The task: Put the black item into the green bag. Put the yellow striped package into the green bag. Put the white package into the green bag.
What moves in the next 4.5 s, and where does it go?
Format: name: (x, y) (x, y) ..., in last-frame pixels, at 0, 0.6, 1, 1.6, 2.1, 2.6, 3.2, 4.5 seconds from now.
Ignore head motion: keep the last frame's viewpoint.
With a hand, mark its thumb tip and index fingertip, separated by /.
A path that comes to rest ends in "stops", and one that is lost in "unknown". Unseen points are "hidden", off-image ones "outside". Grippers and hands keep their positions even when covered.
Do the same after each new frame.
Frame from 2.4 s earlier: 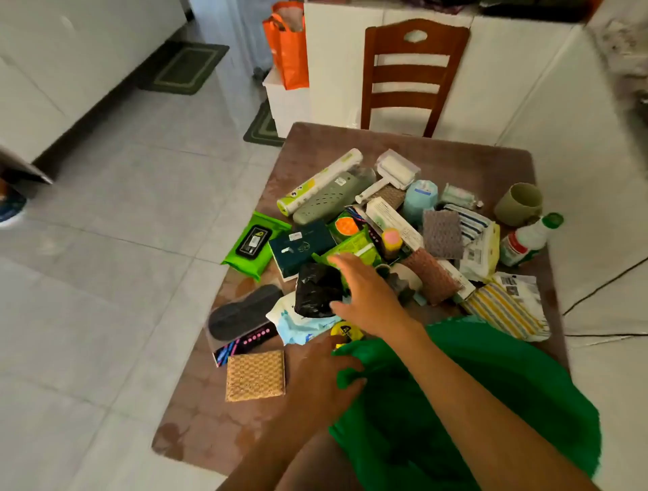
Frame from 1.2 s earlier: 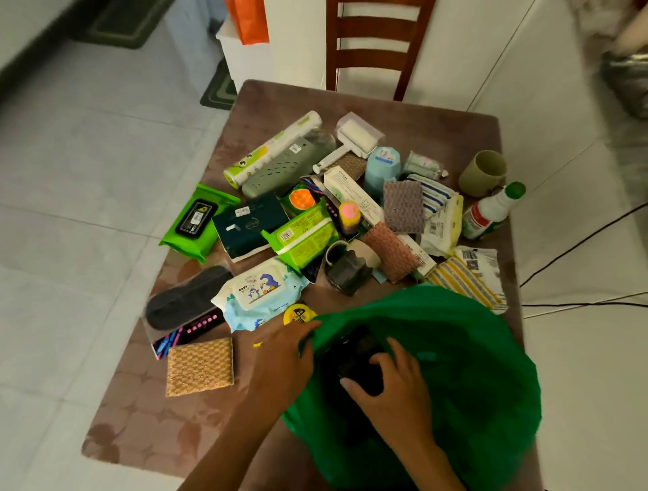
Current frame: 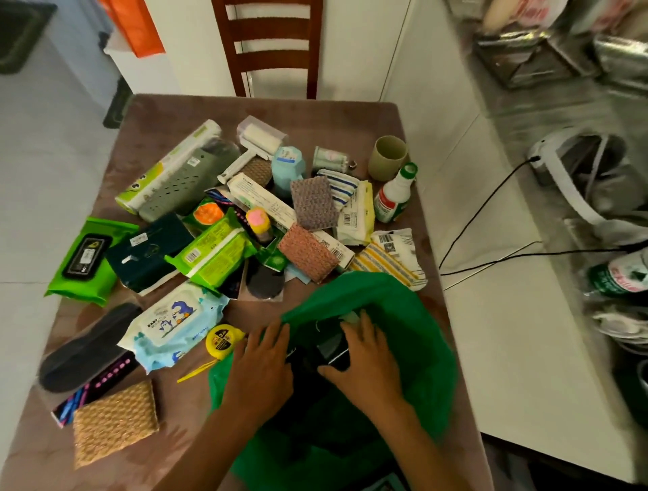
green bag: (339, 385) (338, 390) (340, 391) (343, 375) (324, 390) (342, 382) (338, 399) (339, 423)
yellow striped sponge: (381, 263) (396, 244) (341, 396) (341, 411) stops
white printed packet: (401, 251) (401, 251) (401, 251) (394, 251) (410, 339) (389, 344) (376, 378) (376, 378)
tan woven sponge: (115, 422) (115, 422) (115, 422) (115, 422) (115, 422) (115, 422) (115, 422) (327, 363)
left hand: (284, 373)/(281, 337) (288, 430)/(316, 377) (288, 387)/(305, 357) (327, 356)/(332, 348) (354, 362)/(354, 324) (327, 368)/(340, 327) (315, 409)/(318, 361) (258, 378)/(245, 367)
right hand: (322, 362)/(341, 322) (414, 257)/(417, 250) (364, 391)/(364, 384) (385, 271)/(410, 241) (415, 345)/(405, 330) (398, 360)/(416, 327) (403, 422)/(405, 407) (312, 386)/(307, 357)

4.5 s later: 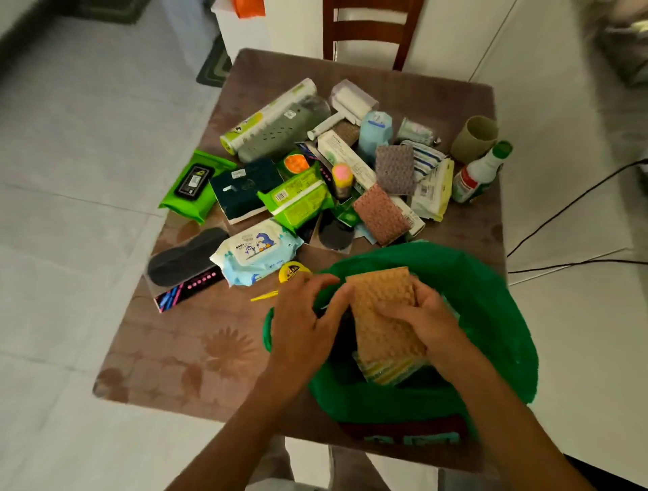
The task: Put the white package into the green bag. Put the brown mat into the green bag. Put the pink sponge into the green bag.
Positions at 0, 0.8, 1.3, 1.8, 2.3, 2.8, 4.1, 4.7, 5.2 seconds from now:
green bag: (410, 344) (411, 337) (402, 338) (401, 340) (401, 340) (394, 339) (389, 341) (410, 331) (399, 332)
tan woven sponge: (385, 314) (404, 331) stops
pink sponge: (381, 214) (352, 226) (397, 308) (386, 343) (383, 362) stops
yellow tape measure: (294, 272) (294, 272) (294, 272) (297, 274) (260, 260) (466, 316) hidden (452, 295) (452, 295)
long white and green box: (368, 178) (368, 178) (368, 178) (368, 178) (368, 178) (368, 178) (543, 175) (423, 331) (410, 340)
left hand: (344, 294)/(331, 285) (312, 312)/(325, 295) (296, 332)/(315, 303) (292, 289)/(302, 267) (283, 267)/(270, 246) (480, 328)/(473, 295) (287, 324)/(259, 280) (286, 254)/(297, 249) (265, 256)/(268, 251)
right hand: (383, 317)/(384, 291) (357, 237)/(379, 219) (403, 311)/(406, 304) (405, 335)/(399, 323) (446, 325)/(442, 313) (506, 286)/(495, 261) (431, 274)/(443, 237) (440, 346)/(426, 310) (371, 351)/(365, 302)

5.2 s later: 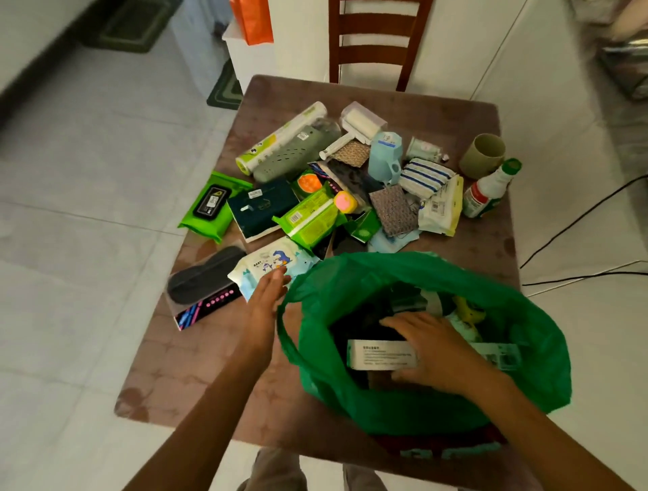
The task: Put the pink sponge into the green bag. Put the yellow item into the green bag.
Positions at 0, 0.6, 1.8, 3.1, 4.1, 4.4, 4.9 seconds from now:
green bag: (425, 349) (425, 349) (389, 339) (407, 350) (430, 348) (418, 330) (394, 341)
long white and green box: (433, 356) (409, 383) stops
light blue wipes pack: (271, 265) (271, 254) (455, 305) stops
gray sponge: (394, 211) (394, 211) (390, 200) (376, 308) stops
packaged black insoles: (205, 285) (205, 285) (205, 285) (228, 301) (504, 356) (504, 356) (413, 303)
left hand: (286, 274)/(288, 268) (262, 274)/(242, 237) (327, 301)/(330, 264) (219, 311)/(203, 310) (331, 301)/(342, 304) (336, 264)/(349, 269) (295, 293)/(289, 294)
right hand: (392, 367)/(383, 317) (465, 334)/(468, 296) (375, 227)/(393, 205) (476, 276)/(470, 270) (541, 295)/(526, 283) (548, 290)/(546, 268) (400, 382)/(387, 320)

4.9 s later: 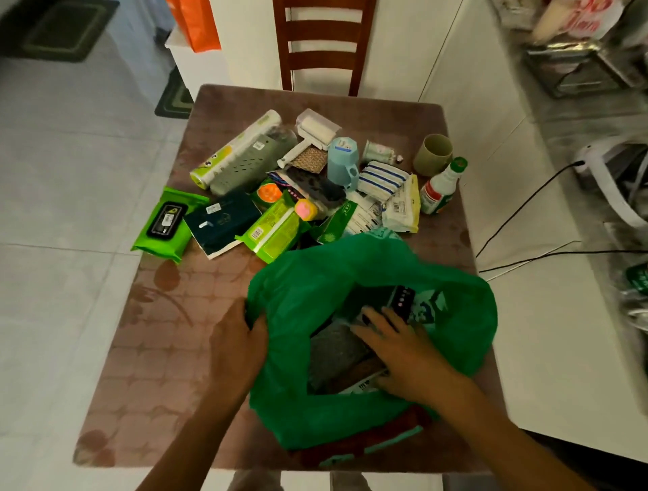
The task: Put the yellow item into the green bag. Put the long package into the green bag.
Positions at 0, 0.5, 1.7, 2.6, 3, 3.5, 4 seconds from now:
green bag: (364, 344) (378, 355) (372, 344) (367, 343) (376, 348) (386, 341) (386, 341)
packaged black insoles: (377, 307) (382, 289) stops
lime green wipes pack: (273, 229) (273, 229) (371, 345) (358, 362) stops
small yellow jar with pink lid: (306, 210) (306, 210) (306, 210) (293, 248) hidden hidden hidden
left hand: (261, 308)/(256, 310) (320, 349)/(326, 308) (360, 403)/(354, 335) (302, 256)/(287, 256) (453, 351)/(421, 312) (309, 258)/(296, 252) (307, 253)/(288, 253)
right hand: (374, 383)/(357, 323) (396, 399)/(381, 340) (413, 260)/(405, 243) (408, 305)/(405, 275) (470, 282)/(460, 262) (368, 280)/(365, 263) (387, 322)/(381, 304)

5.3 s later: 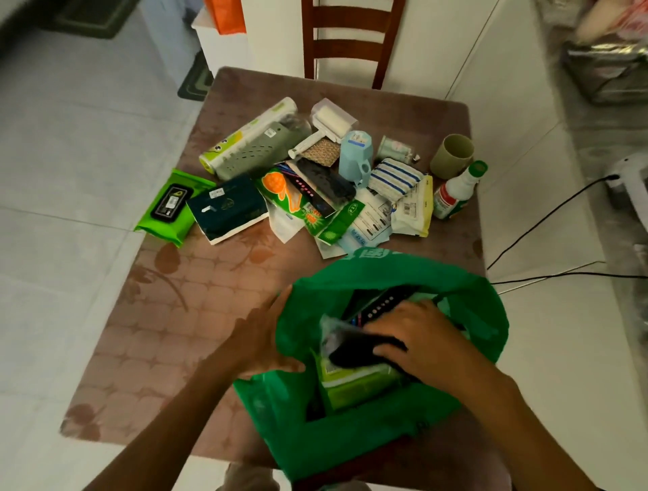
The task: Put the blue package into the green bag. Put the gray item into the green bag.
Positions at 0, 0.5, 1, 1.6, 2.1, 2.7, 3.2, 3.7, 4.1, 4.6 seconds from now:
green bag: (375, 359) (381, 344) (374, 356) (374, 356) (376, 353) (376, 345) (385, 332) (360, 343) (357, 327) (357, 330)
packaged black insoles: (359, 346) (363, 321) (364, 320) (408, 363) (408, 363) (408, 363) (408, 363) (392, 297) (363, 287) hidden
dark green tissue pack: (228, 209) (228, 209) (233, 216) (287, 311) (331, 368) (292, 361) (296, 327) stops
left hand: (303, 356)/(286, 287) (297, 292)/(289, 268) (236, 241)/(213, 207) (280, 343)/(250, 271) (248, 342)/(251, 339) (259, 332)/(243, 344) (262, 256)/(255, 261) (302, 348)/(294, 292) (294, 227)/(292, 212) (254, 228)/(260, 219)
right hand: (376, 344)/(366, 314) (349, 338)/(338, 322) (359, 337)/(352, 322) (297, 351)/(299, 251) (322, 382)/(351, 313) (286, 418)/(293, 363) (430, 416)/(425, 346) (401, 301)/(402, 264) (314, 210)/(314, 195) (317, 210)/(321, 203)

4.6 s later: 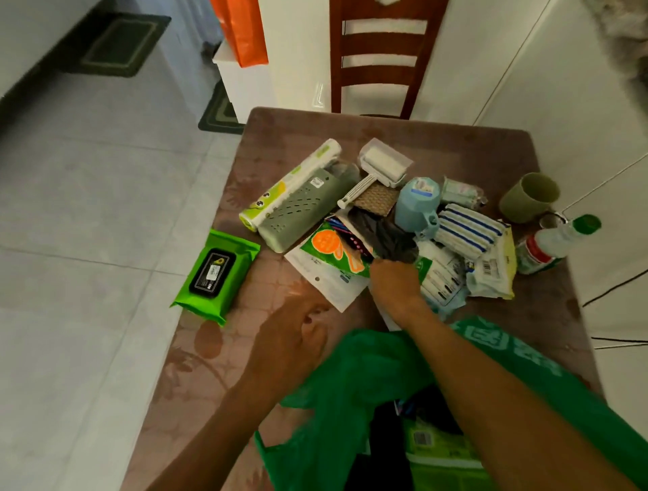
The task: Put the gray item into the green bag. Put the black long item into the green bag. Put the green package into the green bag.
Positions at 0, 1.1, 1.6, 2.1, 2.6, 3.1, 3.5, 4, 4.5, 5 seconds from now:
green bag: (435, 415) (435, 415) (435, 415) (424, 431) (445, 428) (443, 423) (435, 435) (435, 428) (437, 437) (449, 450)
packaged black insoles: (375, 238) outside stops
green and white disposable gloves pack: (359, 260) (531, 458) (468, 424) (478, 453) stops
blue striped sponge: (468, 231) (468, 231) (468, 231) (468, 231) (479, 235) (470, 225) (584, 441) (543, 403) stops
white and yellow wipes pack: (492, 265) (492, 265) (492, 265) (492, 265) (492, 265) (492, 265) (492, 265) (492, 265) (489, 249) (619, 395)
left hand: (323, 322)/(329, 308) outside (436, 472)/(410, 473) (411, 345)/(430, 308) (425, 332)/(454, 298) (426, 381)/(454, 364) (428, 343)/(461, 311) (467, 352)/(496, 338) (438, 355)/(454, 327) (442, 361)/(456, 305)
right hand: (379, 274)/(381, 263) (581, 441)/(571, 463) (519, 411)/(488, 375) (474, 272)/(472, 224) (495, 259)/(498, 228) (476, 246)/(483, 244) outside/(625, 422) (598, 318)/(599, 286) (461, 281)/(486, 252) outside

